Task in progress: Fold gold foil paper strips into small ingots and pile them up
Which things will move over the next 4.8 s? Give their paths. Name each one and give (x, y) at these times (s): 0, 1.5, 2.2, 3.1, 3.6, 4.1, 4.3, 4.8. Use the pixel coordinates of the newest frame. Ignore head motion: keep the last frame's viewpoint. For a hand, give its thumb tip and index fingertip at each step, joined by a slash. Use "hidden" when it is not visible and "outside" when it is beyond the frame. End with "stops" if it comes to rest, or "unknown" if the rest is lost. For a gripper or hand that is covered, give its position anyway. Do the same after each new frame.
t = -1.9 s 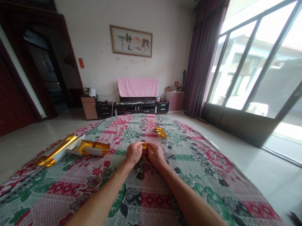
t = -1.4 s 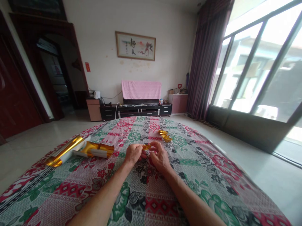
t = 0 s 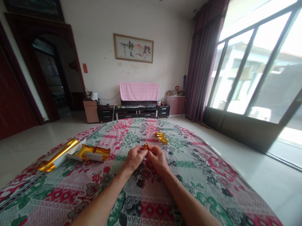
small folded gold foil piece: (146, 148) (145, 153) stops

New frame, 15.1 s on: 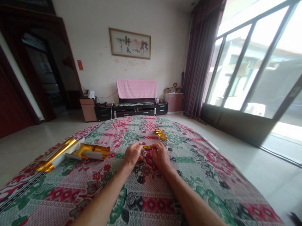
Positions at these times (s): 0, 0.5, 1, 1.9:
small folded gold foil piece: (146, 148) (152, 148) (166, 140) (165, 142)
left hand: (142, 146)/(142, 143) (147, 149)/(149, 148) (162, 141)/(165, 141) (161, 140)/(164, 140)
right hand: (156, 149)/(151, 149) (161, 148)/(157, 142) (172, 147)/(168, 141) (170, 146)/(167, 142)

